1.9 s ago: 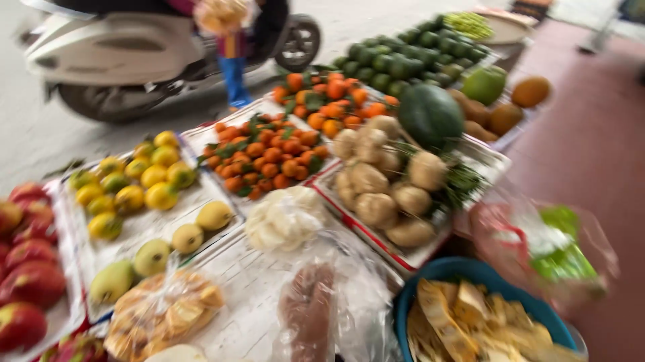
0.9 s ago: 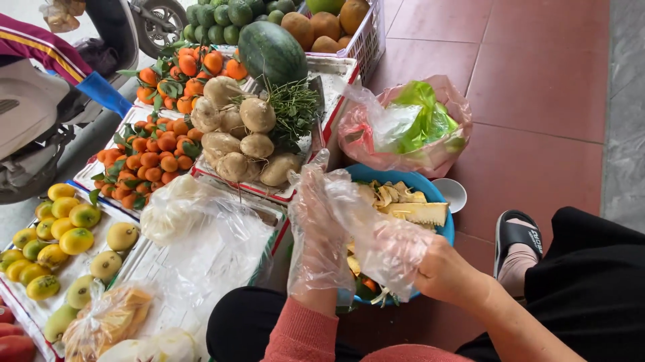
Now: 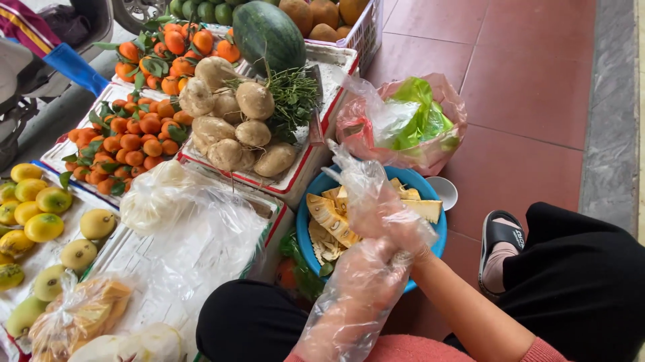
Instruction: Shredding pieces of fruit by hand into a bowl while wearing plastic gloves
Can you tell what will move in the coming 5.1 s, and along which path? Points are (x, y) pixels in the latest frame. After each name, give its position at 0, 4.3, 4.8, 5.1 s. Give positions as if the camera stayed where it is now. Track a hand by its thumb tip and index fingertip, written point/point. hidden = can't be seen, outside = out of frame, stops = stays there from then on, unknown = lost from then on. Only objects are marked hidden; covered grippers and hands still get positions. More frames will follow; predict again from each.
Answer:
left hand: (420, 265)/(415, 269) (351, 274)/(359, 276) (371, 272)/(410, 297) (395, 287)/(413, 302)
right hand: (370, 215)/(366, 187) (373, 309)/(372, 314) (434, 287)/(430, 237) (406, 252)/(399, 222)

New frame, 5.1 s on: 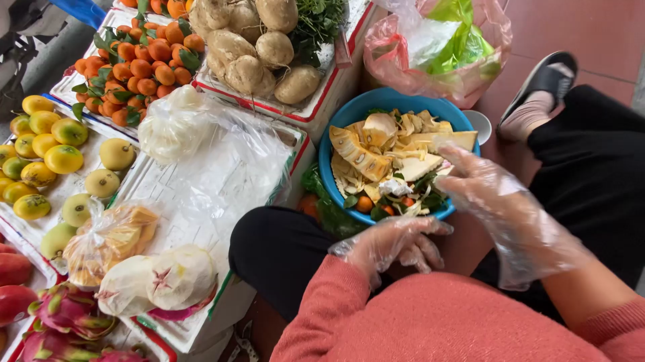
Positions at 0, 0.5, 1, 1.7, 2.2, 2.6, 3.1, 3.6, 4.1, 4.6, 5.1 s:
yellow jackfruit chunk with cut seeds: (379, 130) (363, 108) (393, 105) (419, 150) (386, 156) (383, 159) (386, 157) (373, 154) (350, 158) (338, 149) (337, 141)
pale jackfruit piece with core: hidden hidden hidden hidden hidden hidden hidden (410, 169) (393, 174) (425, 117) (406, 130)
left hand: (432, 219)/(448, 235) (405, 197)/(420, 202) (375, 167)/(392, 171) (393, 146)/(396, 145) (370, 154)/(361, 150) (368, 161)/(362, 156) (359, 163)/(374, 151) (354, 159)/(370, 140) (330, 164)/(339, 151) (322, 159)/(335, 145) (329, 150)/(335, 139)
right hand: (444, 183)/(434, 152) (355, 115)/(364, 105) (418, 96)/(408, 99) (459, 154)/(470, 110) (410, 158)/(423, 112) (402, 170)/(400, 134) (429, 147)/(399, 135) (427, 141)/(395, 133) (392, 175)/(392, 148) (410, 128)/(422, 96) (406, 116)/(392, 97)

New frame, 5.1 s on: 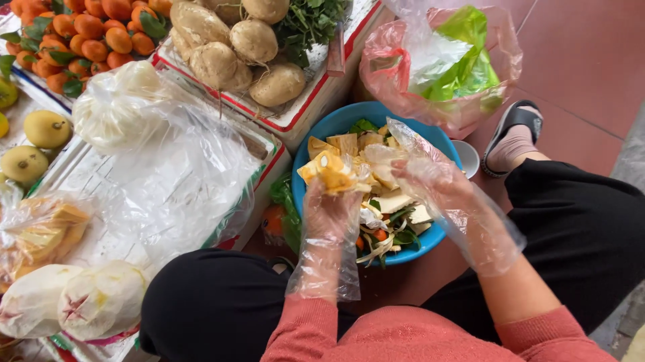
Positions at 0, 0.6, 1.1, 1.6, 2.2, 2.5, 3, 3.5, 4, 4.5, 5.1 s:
yellow jackfruit chunk with cut seeds: (329, 172) (429, 232) (407, 226) (355, 186) (354, 185) (355, 185) (354, 187) (349, 186) (360, 189) (352, 188) (362, 195)
left hand: (318, 178)/(327, 164) (421, 240)/(426, 204) (406, 238)/(408, 211) (353, 197)/(348, 179) (358, 197)/(343, 177) (361, 196)/(345, 177) (355, 194)/(347, 177) (350, 192)/(346, 177) (334, 195)/(357, 176) (337, 197)/(345, 184) (344, 193)/(354, 182)
right hand: (414, 168)/(401, 137) (487, 152)/(450, 105) (524, 132)/(515, 119) (385, 210)/(390, 191) (392, 195)/(390, 185) (389, 192)/(390, 183) (388, 192)/(387, 183) (384, 192)/(385, 183) (405, 197)/(402, 184) (398, 195)/(403, 182) (386, 206)/(389, 197)

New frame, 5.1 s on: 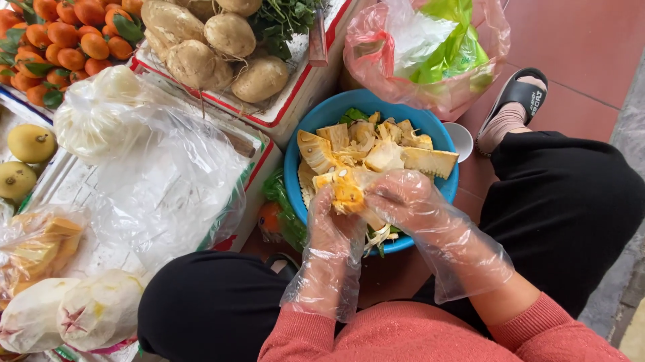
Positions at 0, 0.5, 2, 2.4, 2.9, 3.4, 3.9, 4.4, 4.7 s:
yellow jackfruit chunk with cut seeds: (343, 191) (347, 184) (347, 191) (347, 190) (347, 192) (348, 191) (330, 187) (335, 178) (360, 179)
left hand: (324, 190)/(334, 177) (331, 187)/(337, 178) (342, 182)/(335, 170) (345, 183)/(333, 169) (342, 183)/(338, 174) (331, 184)/(335, 175) (307, 184)/(332, 171) (326, 183)/(323, 178) (306, 172)/(315, 164)
right hand: (368, 201)/(370, 191) (376, 195)/(373, 193) (374, 205)/(367, 199) (371, 207)/(366, 199) (376, 203)/(371, 198) (373, 196)/(377, 194) (396, 170)/(399, 163) (354, 193)/(359, 163) (389, 173)/(388, 152)

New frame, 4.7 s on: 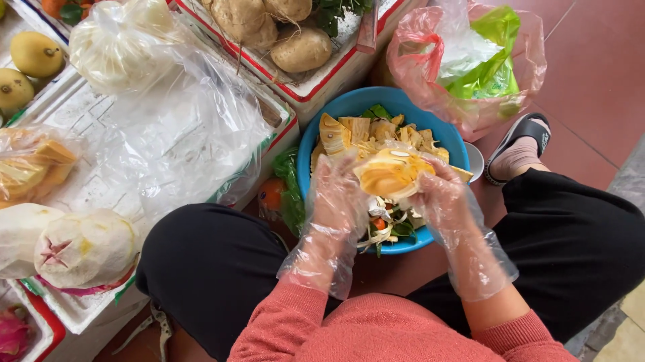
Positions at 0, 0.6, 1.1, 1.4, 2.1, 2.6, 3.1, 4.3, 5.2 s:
yellow jackfruit chunk with cut seeds: (391, 173) (383, 169) (377, 168) (375, 168) (370, 169) (369, 171) (371, 175) (379, 175) (379, 178)
left hand: (347, 151)/(352, 146) (377, 174)/(362, 148) (385, 184)/(355, 157) (389, 179)/(358, 158) (393, 178)/(357, 162) (380, 190)/(349, 164) (381, 179)/(357, 171) (386, 189)/(362, 160) (398, 197)/(376, 166)
right hand: (416, 175)/(421, 154) (398, 193)/(414, 168) (400, 185)/(406, 176) (395, 190)/(403, 179) (398, 185)/(397, 175) (397, 184)/(397, 183) (402, 180)/(404, 178) (408, 179)/(409, 167) (404, 188)/(405, 180)

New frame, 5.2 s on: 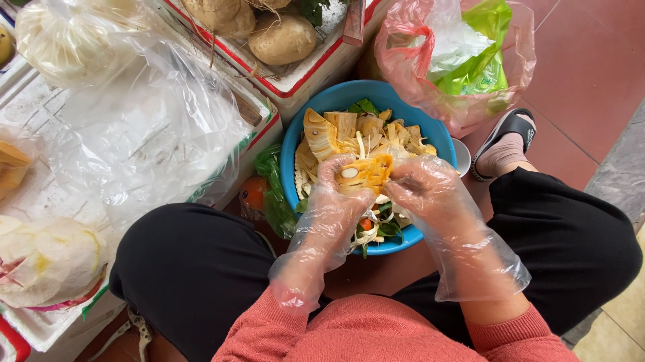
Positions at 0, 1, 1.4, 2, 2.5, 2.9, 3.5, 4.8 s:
yellow jackfruit chunk with cut seeds: (364, 175) (363, 174) (365, 175) (355, 168) (363, 170) (352, 173) (370, 178) (350, 176)
left hand: (384, 195)/(361, 162) (382, 193)/(354, 159) (373, 197)/(347, 164) (363, 183)/(336, 156) (368, 184)/(344, 154) (328, 182)/(336, 169) (369, 189)/(350, 160) (334, 180)/(333, 157)
right hand: (390, 185)/(391, 177) (391, 181)/(396, 171) (397, 182)/(397, 173) (384, 186)/(390, 164) (401, 179)/(404, 166) (400, 172)/(402, 164) (390, 176)/(394, 175) (397, 173)/(401, 167)

